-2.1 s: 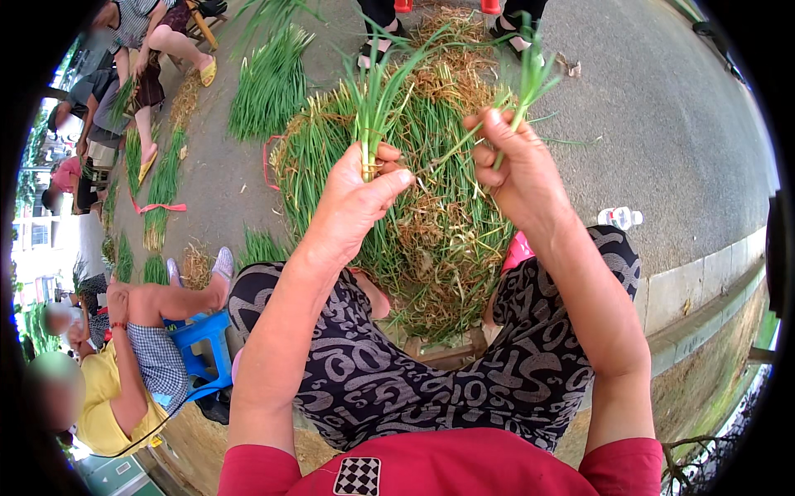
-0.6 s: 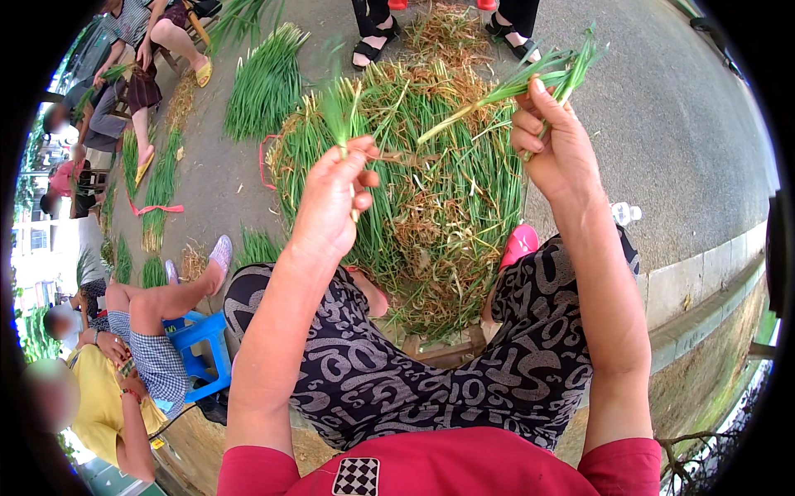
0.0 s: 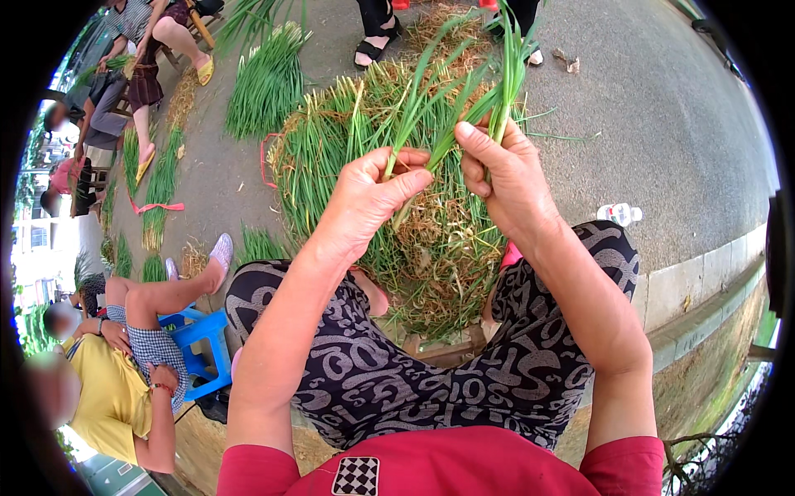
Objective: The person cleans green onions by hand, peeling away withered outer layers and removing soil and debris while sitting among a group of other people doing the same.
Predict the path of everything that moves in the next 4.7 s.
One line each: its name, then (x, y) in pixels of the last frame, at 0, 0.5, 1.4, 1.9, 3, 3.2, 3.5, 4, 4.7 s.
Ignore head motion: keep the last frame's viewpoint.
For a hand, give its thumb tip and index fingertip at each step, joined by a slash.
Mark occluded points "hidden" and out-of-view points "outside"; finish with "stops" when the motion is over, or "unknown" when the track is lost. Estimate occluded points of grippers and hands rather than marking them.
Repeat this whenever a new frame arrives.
bunch of green onions: (508, 89) (519, 93) (515, 81) (527, 80) (571, 84) (580, 87) (593, 87) (600, 87) (551, 79)
few green onion stalks: (400, 136) (385, 128) (405, 127) (352, 117) (334, 119) (311, 127) (293, 134) (263, 171) (373, 126)
left hand: (429, 170)/(425, 161) (406, 159)/(407, 168) (424, 171)/(419, 169) (366, 136)/(375, 152) (342, 139)/(353, 145) (318, 137)/(333, 143) (290, 136)/(306, 144) (228, 150)/(244, 166) (391, 145)/(397, 147)
right hand: (463, 126)/(473, 128) (479, 115)/(486, 117) (464, 126)/(476, 126) (480, 117)/(487, 117) (537, 85)/(543, 93) (548, 82)/(554, 89) (565, 79)/(566, 84) (579, 76)/(579, 84) (510, 91)/(520, 96)

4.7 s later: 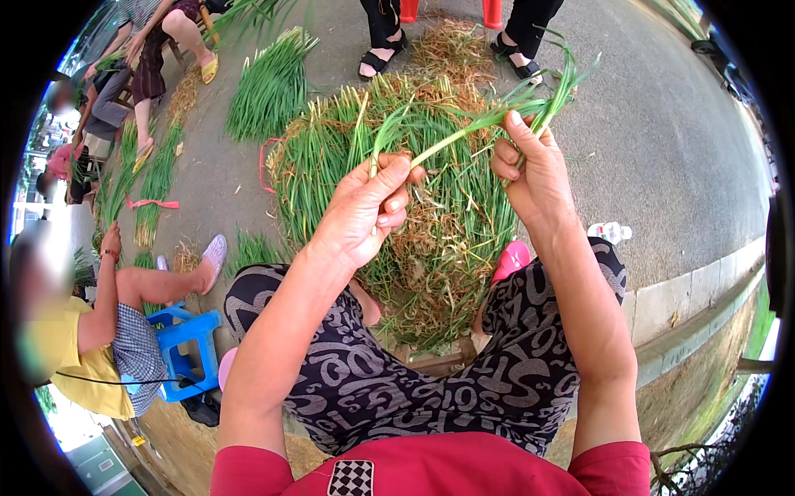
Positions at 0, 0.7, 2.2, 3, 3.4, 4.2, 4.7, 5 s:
bunch of green onions: (553, 104) (510, 111) (526, 105) (584, 106) (562, 99) (500, 100) (459, 135) (455, 133)
few green onion stalks: (383, 139) (417, 126) hidden hidden hidden hidden hidden hidden
left hand: (399, 159)/(405, 161) (432, 179)/(427, 188) (403, 166)/(406, 173) (414, 282)/(448, 252) (428, 282)/(451, 252) (422, 207)/(429, 205) (417, 185)/(423, 184) (431, 194)/(440, 195)
right hand: (514, 113)/(522, 119) (489, 128)/(480, 118) (487, 131)/(497, 131) (554, 104)/(556, 99) (527, 107)/(530, 108) (472, 132)/(476, 132) (438, 150)/(422, 162) (431, 156)/(413, 159)

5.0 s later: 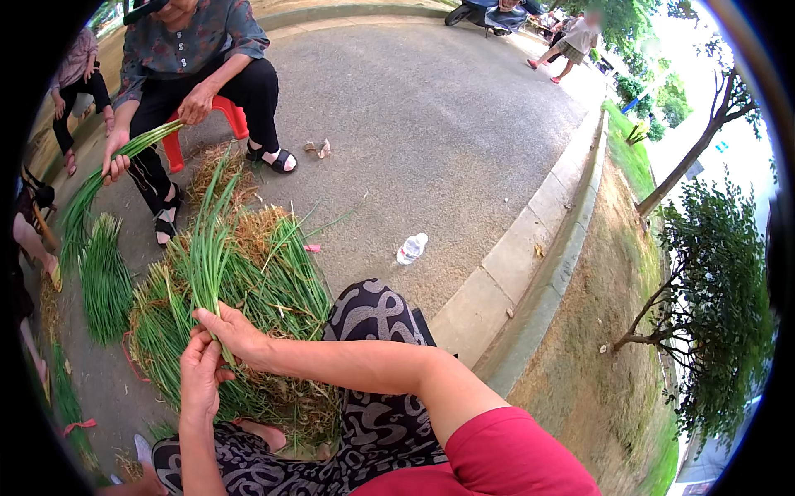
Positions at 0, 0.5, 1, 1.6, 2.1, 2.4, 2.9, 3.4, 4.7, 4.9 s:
bunch of green onions: (207, 283) (209, 270) (190, 293) (156, 314) (125, 327) (114, 331) (98, 397) (169, 485) hidden hidden
left hand: (214, 338)/(223, 334) (171, 326)/(198, 324) (165, 315)/(200, 308) (164, 327)/(175, 319) (133, 338)/(140, 327) (126, 342)/(131, 335) (114, 413)/(116, 408) (187, 492)/(188, 491) (107, 364)/(100, 348) (134, 297)/(131, 284)
right hand: (201, 310)/(197, 316) (194, 301)/(190, 297) (193, 325)/(196, 333) (202, 382)/(210, 384) (292, 406)/(285, 404) (281, 384)/(266, 385) (281, 378)/(271, 379) (288, 368)/(285, 370) (291, 377)/(290, 374) (296, 374)/(291, 372)

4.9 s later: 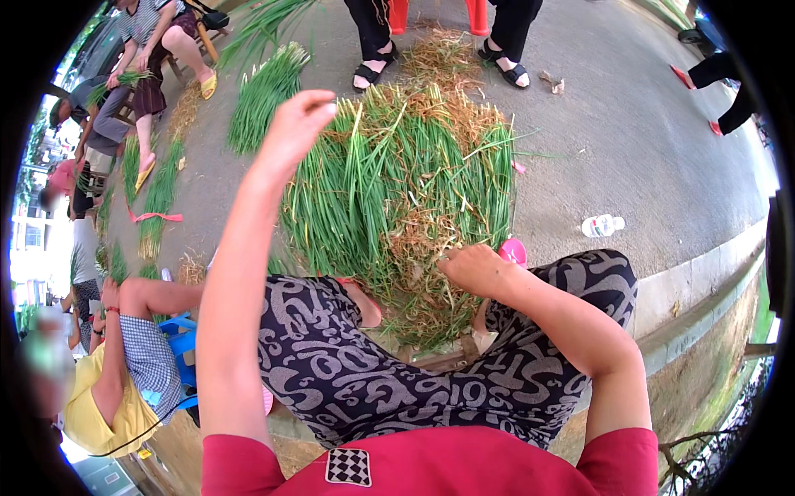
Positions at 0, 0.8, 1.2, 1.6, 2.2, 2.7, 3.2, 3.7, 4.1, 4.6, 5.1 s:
small bunch of green onions: (354, 155) (354, 155) (356, 151) (342, 160) (322, 153) (303, 138) (322, 178) (351, 196) (383, 198) (425, 129) (387, 164)
left hand: (334, 110)/(332, 98) (391, 175)/(374, 156) (377, 155)/(369, 155) (348, 170)/(333, 165) (329, 147)/(327, 148) (304, 141)/(305, 140) (314, 196)/(314, 190) (344, 202)/(346, 196) (377, 206)/(376, 199) (395, 188)/(395, 198) (371, 142)/(389, 128)
right hand: (457, 273)/(452, 269) (456, 303)/(452, 296) (460, 304)/(455, 296) (460, 307)/(454, 298) (457, 307)/(449, 297) (447, 233)/(443, 227) (403, 169)/(401, 154) (499, 145)/(505, 144) (455, 197)/(448, 169) (452, 167)/(447, 165) (435, 157)/(401, 186)

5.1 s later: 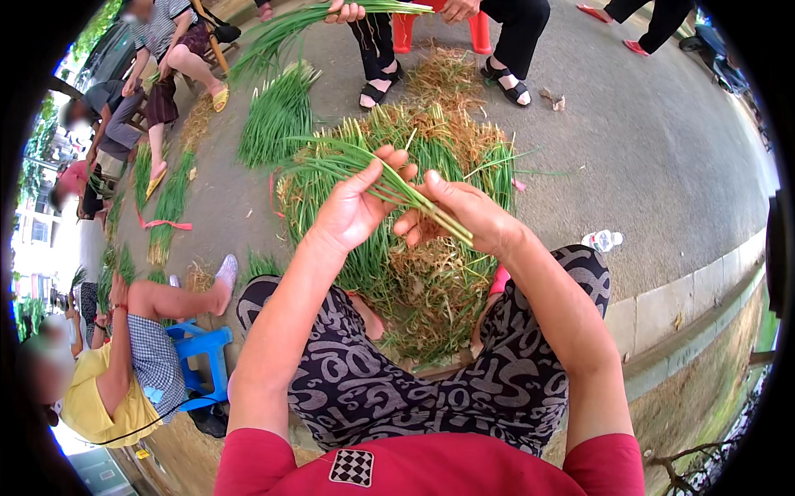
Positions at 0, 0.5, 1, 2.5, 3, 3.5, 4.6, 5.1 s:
small bunch of green onions: (388, 181) (349, 160) (311, 158) (319, 155) (318, 152) (314, 155) stops
left hand: (372, 161)/(389, 148) (338, 149)/(347, 135) (299, 145)/(303, 140) (330, 145)/(335, 137) (336, 146)/(341, 135) (322, 145)/(327, 135) (315, 147)/(321, 136) (307, 146)/(315, 136)
right hand: (430, 175)/(400, 202) (418, 194)/(403, 202) (427, 200)/(419, 214) (410, 191)/(415, 179) (410, 192)/(414, 188) (427, 177)/(426, 181) (422, 204)/(420, 199) (432, 248)/(431, 233)

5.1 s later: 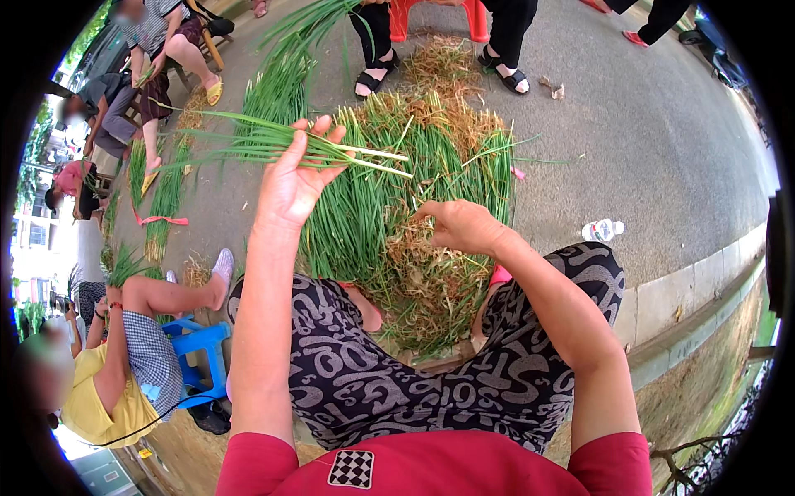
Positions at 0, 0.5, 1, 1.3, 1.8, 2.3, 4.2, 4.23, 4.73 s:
small bunch of green onions: (304, 146) (318, 151) (324, 149) (332, 148) (346, 143) (220, 154) hidden hidden hidden
left hand: (299, 133)/(307, 123) (314, 135)/(328, 124) (320, 136)/(331, 129) (330, 137)/(347, 128) (372, 155)/(384, 146) (242, 174)/(248, 169) (359, 155)/(360, 152) (367, 160)/(368, 157) (401, 174)/(401, 174)
right hand: (430, 237)/(429, 222) (413, 200)/(415, 176) (420, 189)/(409, 182) (425, 182)/(415, 182) (423, 180)/(410, 178) (414, 186)/(404, 184) (435, 269)/(432, 261) (435, 272)/(432, 264) (453, 263)/(447, 253)

